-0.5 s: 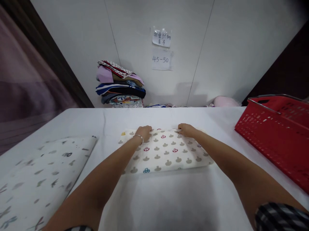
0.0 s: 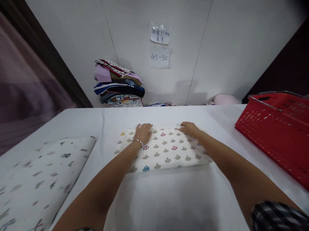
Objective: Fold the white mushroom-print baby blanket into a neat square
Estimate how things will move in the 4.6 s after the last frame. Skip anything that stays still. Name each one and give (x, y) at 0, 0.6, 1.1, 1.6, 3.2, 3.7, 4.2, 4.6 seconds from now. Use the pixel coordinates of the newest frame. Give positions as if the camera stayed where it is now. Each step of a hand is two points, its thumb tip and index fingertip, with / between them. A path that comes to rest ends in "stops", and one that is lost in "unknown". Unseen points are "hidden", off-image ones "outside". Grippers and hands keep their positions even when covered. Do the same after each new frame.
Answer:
white mushroom-print baby blanket: (164, 148) (164, 147) (164, 148) (169, 186) (180, 187) (180, 190) (179, 188) (179, 185)
right hand: (180, 129)/(181, 126) (193, 130)/(194, 124) (218, 153)/(219, 146) (252, 200)/(244, 182) unknown

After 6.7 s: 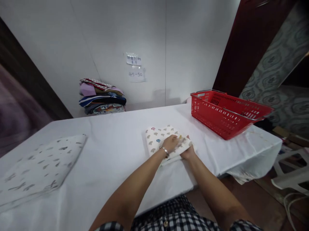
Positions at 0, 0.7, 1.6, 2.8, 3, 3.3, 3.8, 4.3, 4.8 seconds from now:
white mushroom-print baby blanket: (167, 143) (171, 143) (170, 143) (169, 146) (169, 146) (171, 144) (158, 141) stops
right hand: (179, 136)/(172, 136) (183, 139)/(180, 135) (180, 132)/(181, 132) (172, 134)/(174, 128) (172, 134)/(174, 128) (177, 135)/(177, 130) (174, 145)/(175, 138) (167, 161)/(160, 155) (170, 160)/(163, 157)

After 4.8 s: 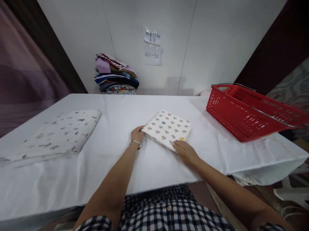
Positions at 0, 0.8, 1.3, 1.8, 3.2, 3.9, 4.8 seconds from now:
white mushroom-print baby blanket: (167, 130) (166, 129) (166, 129) (154, 129) stops
left hand: (143, 132)/(145, 126) (142, 132)/(144, 126) (155, 142)/(162, 135) (137, 129)/(141, 124) (149, 146)/(151, 143) (147, 146)/(147, 144) (155, 151)/(156, 145)
right hand: (179, 149)/(172, 145) (178, 152)/(172, 145) (186, 137)/(183, 131) (184, 147)/(178, 140) (177, 142)/(170, 139) (169, 145)/(166, 141) (167, 147)/(163, 145)

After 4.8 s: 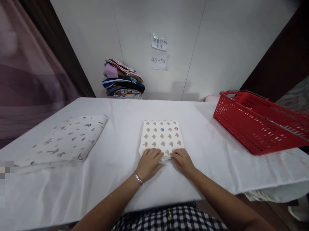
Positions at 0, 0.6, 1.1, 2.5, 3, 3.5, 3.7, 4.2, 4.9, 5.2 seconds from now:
white mushroom-print baby blanket: (162, 137) (155, 133) (156, 132) (154, 131) (153, 130) stops
left hand: (161, 162)/(162, 155) (135, 141)/(139, 139) (165, 155)/(164, 144) (178, 130)/(174, 131) (176, 130)/(175, 128) (173, 131)/(175, 127) (172, 129)/(174, 126) (173, 134)/(176, 129) (173, 130)/(174, 129) (173, 129)/(172, 126)
right hand: (174, 157)/(170, 155) (156, 172)/(151, 171) (184, 134)/(183, 128) (180, 133)/(177, 131) (178, 135)/(176, 131) (177, 134)/(177, 131) (177, 134)/(177, 132) (178, 134)/(176, 132) (175, 133)/(175, 133) (175, 133)/(175, 133)

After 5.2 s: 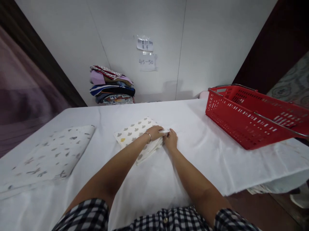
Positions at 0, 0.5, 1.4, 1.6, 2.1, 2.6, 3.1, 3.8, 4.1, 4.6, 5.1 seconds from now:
left hand: (163, 132)/(162, 129) (149, 120)/(146, 118) (148, 118)/(147, 117) (161, 127)/(160, 122) (161, 136)/(164, 129) (157, 141)/(164, 139) (160, 141)/(159, 138) (160, 141)/(163, 139) (160, 144)/(162, 141) (158, 141)/(160, 140) (158, 143)/(162, 142)

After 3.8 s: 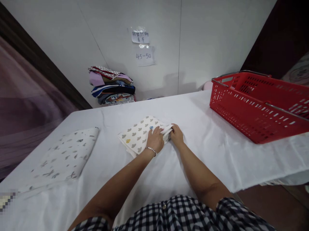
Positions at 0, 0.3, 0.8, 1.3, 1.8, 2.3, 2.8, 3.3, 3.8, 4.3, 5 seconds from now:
left hand: (161, 140)/(164, 138) (162, 142)/(164, 140) (159, 140)/(161, 139) (160, 142)/(163, 141) (161, 139)/(163, 141) (164, 142)/(165, 142) (161, 140)/(161, 135) (136, 128)/(131, 126) (134, 126)/(132, 129) (134, 126)/(132, 128) (127, 135)/(125, 140)

